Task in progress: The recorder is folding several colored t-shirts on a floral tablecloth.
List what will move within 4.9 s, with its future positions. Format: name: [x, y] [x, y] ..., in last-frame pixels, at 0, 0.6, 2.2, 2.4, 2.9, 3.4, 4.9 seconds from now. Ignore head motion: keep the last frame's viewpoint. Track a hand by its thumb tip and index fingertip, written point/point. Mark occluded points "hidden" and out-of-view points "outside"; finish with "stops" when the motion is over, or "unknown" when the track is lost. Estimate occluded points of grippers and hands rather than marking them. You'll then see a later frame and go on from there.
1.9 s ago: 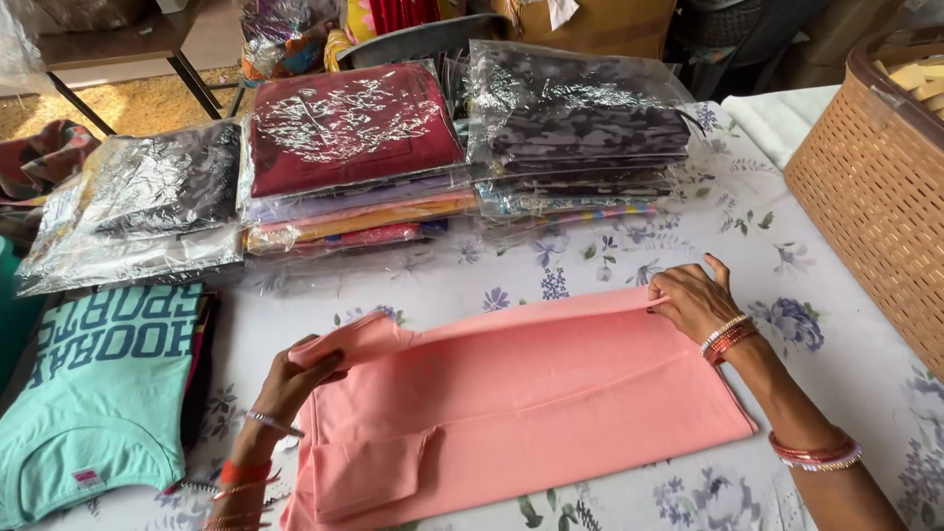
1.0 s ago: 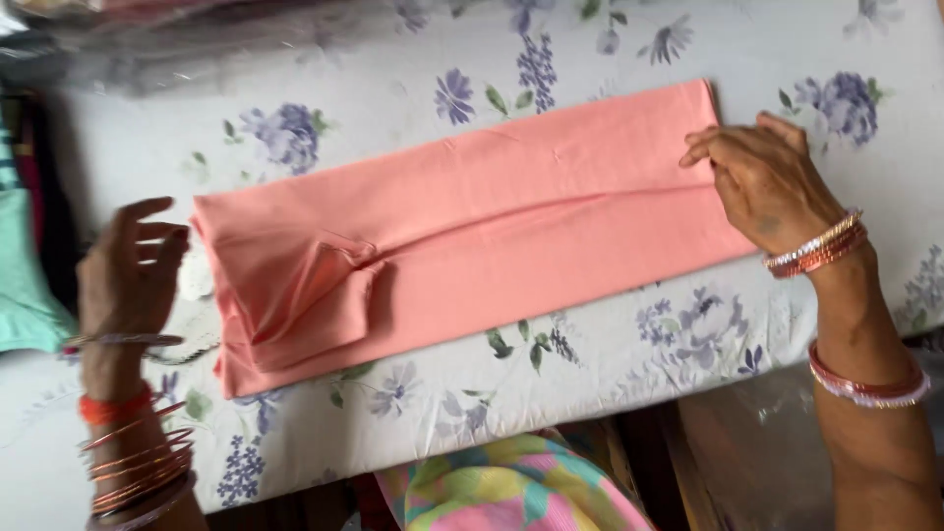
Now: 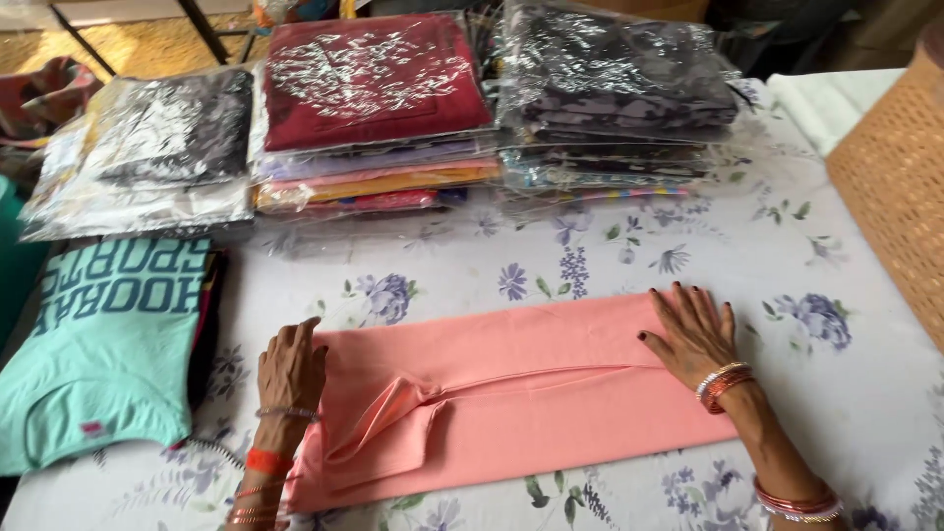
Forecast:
light salmon-pink t-shirt: [516, 391] [540, 377] [512, 400] [512, 400] [512, 400] [535, 385] [414, 421]
left hand: [326, 346]/[318, 321] [353, 357]/[358, 319] [358, 365]/[340, 333] [405, 410]/[387, 359] [377, 403]/[364, 355] [416, 517]/[400, 461] [237, 457]/[262, 383]
right hand: [643, 337]/[655, 288] [647, 328]/[663, 283] [415, 380]/[419, 338] [397, 419]/[396, 358] [667, 318]/[702, 299] [704, 335]/[736, 334] [444, 342]/[447, 311]

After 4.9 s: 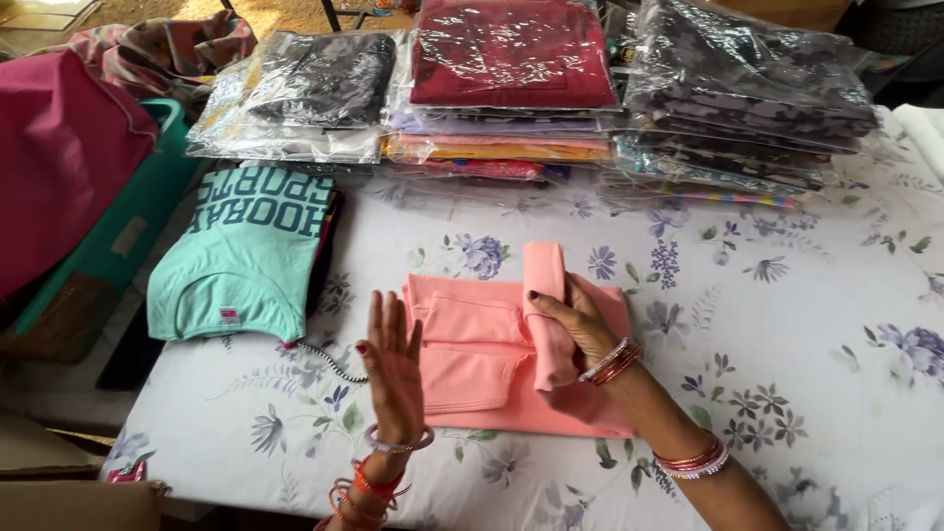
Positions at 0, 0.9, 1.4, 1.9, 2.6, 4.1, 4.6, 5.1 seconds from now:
light salmon-pink t-shirt: [509, 354] [492, 356] [489, 362] [564, 357] [658, 346] [658, 346] [658, 346] [635, 347]
left hand: [362, 345]/[380, 296] [349, 397]/[358, 356] [608, 457]/[606, 422] [686, 442]/[693, 425] [602, 320]/[588, 277] [607, 371]/[586, 316] [602, 370]/[581, 307] [586, 351]/[559, 295]
right hand: [540, 296]/[542, 273] [459, 315]/[458, 295] [573, 298]/[582, 289] [644, 282]/[651, 275] [649, 310]/[668, 272] [717, 356]/[748, 337] [726, 349]/[725, 320] [740, 372]/[704, 352]

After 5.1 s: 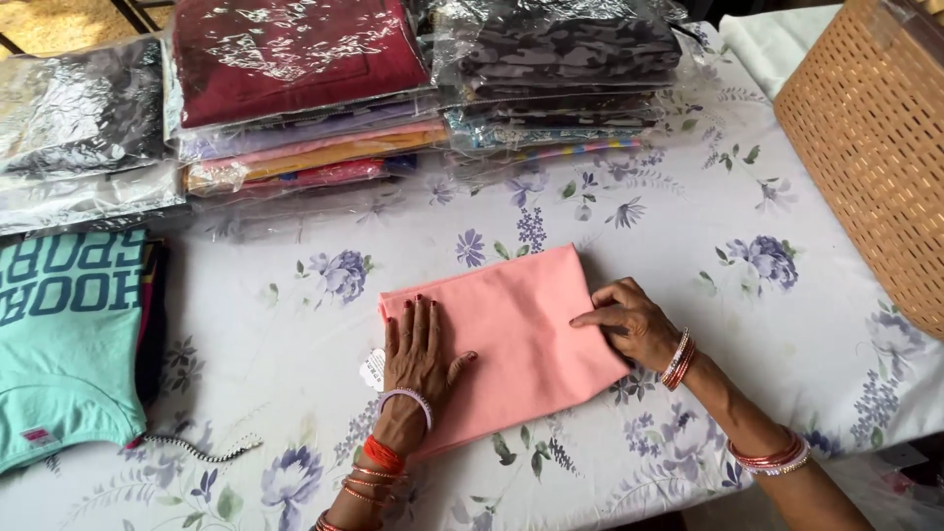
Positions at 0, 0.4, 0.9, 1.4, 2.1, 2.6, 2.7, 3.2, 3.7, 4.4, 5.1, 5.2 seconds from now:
light salmon-pink t-shirt: [499, 347] [461, 358] [377, 368] [294, 385] [39, 380] [17, 362] [15, 363] outside outside stops
left hand: [470, 353]/[430, 303] [467, 355]/[429, 310] [413, 419]/[409, 392] [288, 483]/[322, 463] outside/[45, 430] [31, 450]/[31, 439] [25, 460]/[32, 447] outside outside outside outside unknown
right hand: [614, 328]/[577, 320] [507, 302]/[492, 290] [258, 272]/[243, 270] [244, 251]/[245, 248] [33, 253]/[35, 227] [100, 250]/[81, 226] [103, 243]/[83, 223] [107, 331]/[71, 316] [219, 397]/[181, 387] [240, 519]/[192, 508] [226, 527]/[182, 514] outside/[180, 519]

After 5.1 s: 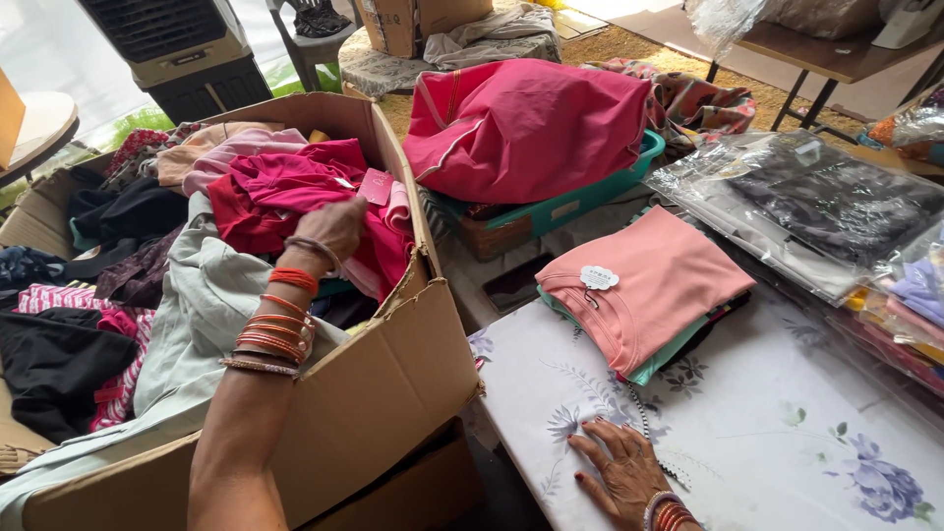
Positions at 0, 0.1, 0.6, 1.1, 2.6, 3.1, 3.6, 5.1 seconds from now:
magenta printed t-shirt: [317, 192] [325, 195] [535, 354] [784, 491] outside outside outside outside
left hand: [346, 211]/[344, 217] [252, 147]/[249, 125] [666, 284]/[660, 261] outside outside outside outside outside
right hand: [579, 474]/[574, 435] [576, 474]/[570, 435] [657, 461]/[671, 348] outside unknown

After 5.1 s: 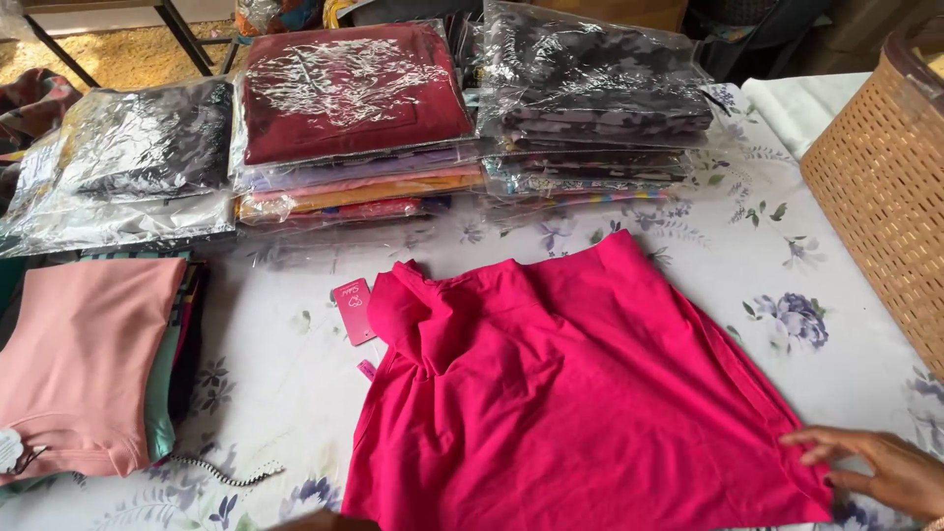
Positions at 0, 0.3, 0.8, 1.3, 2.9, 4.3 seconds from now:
magenta printed t-shirt: [568, 398] [568, 398] [554, 355] [552, 341] [554, 390] [521, 362]
left hand: [352, 467]/[360, 438] [382, 287]/[367, 249] [400, 262]/[385, 252] [374, 215]/[368, 203] [304, 520]/[292, 491] [328, 284]/[324, 264]
right hand: [820, 465]/[777, 431] [693, 263]/[678, 248] [635, 247]/[647, 249] [652, 211]/[681, 203] [798, 481]/[811, 459] [666, 242]/[661, 230]

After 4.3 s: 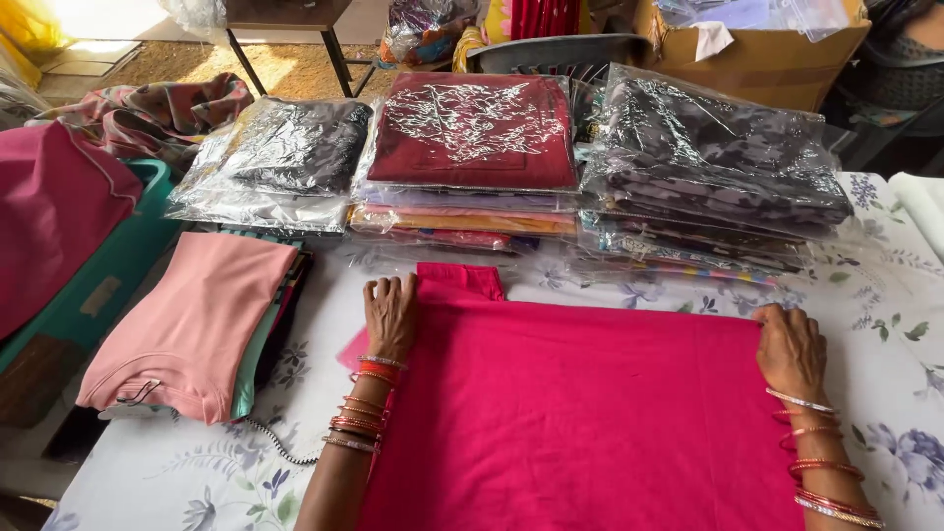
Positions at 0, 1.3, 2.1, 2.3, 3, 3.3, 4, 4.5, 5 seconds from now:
left hand: [405, 296]/[406, 277] [390, 390]/[366, 388] [374, 446]/[334, 426] [358, 472]/[329, 445] [382, 352]/[355, 339] [342, 334]/[338, 318] [391, 294]/[383, 286] [392, 295]/[395, 286] [343, 378]/[334, 374]
right hand: [765, 330]/[761, 315] [645, 383]/[645, 337] [645, 375]/[647, 335] stops

